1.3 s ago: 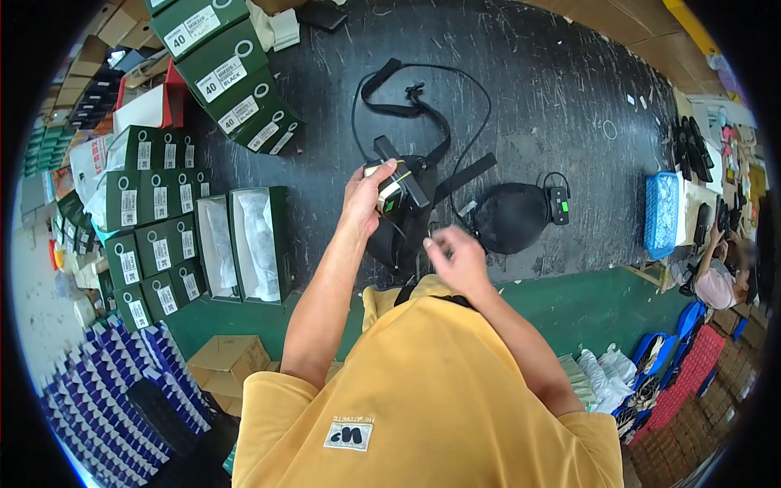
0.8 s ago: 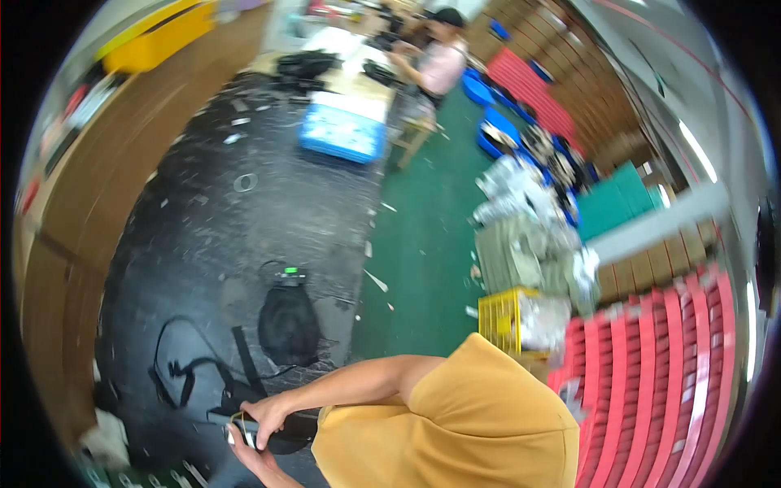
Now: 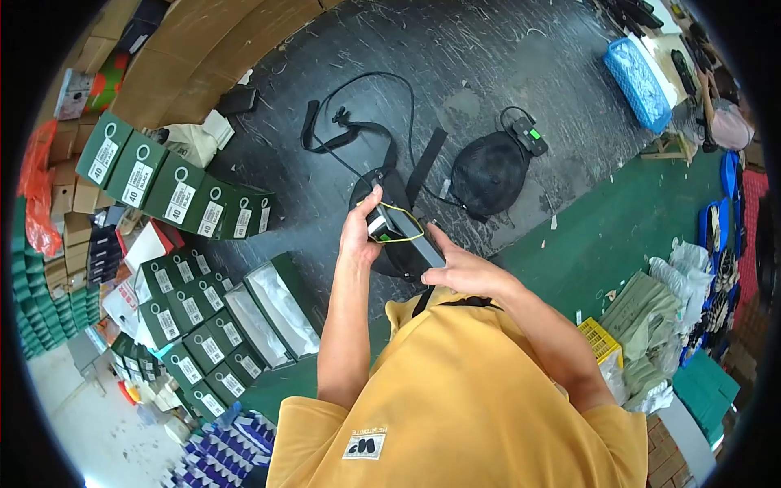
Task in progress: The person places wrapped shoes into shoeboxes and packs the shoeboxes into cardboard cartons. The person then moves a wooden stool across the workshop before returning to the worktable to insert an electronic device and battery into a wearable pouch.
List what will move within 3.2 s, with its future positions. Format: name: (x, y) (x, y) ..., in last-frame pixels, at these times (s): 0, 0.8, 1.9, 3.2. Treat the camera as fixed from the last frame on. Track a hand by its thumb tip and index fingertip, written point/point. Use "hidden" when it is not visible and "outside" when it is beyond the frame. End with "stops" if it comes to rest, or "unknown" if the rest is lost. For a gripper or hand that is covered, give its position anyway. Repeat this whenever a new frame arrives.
small black and white electronic device: (383, 226) (348, 232) (378, 250) (377, 230)
black rectangular battery pack: (416, 239) (561, 174) (531, 186) (531, 186)
black pouch with straps: (388, 220) (388, 220) (376, 208) (366, 219)
left hand: (374, 187)/(384, 193) (328, 205)/(338, 209) (375, 223)/(379, 218) (386, 282)/(379, 275)
right hand: (426, 282)/(433, 229) (540, 181)/(556, 186) (403, 220)/(402, 218) (383, 242)/(377, 216)

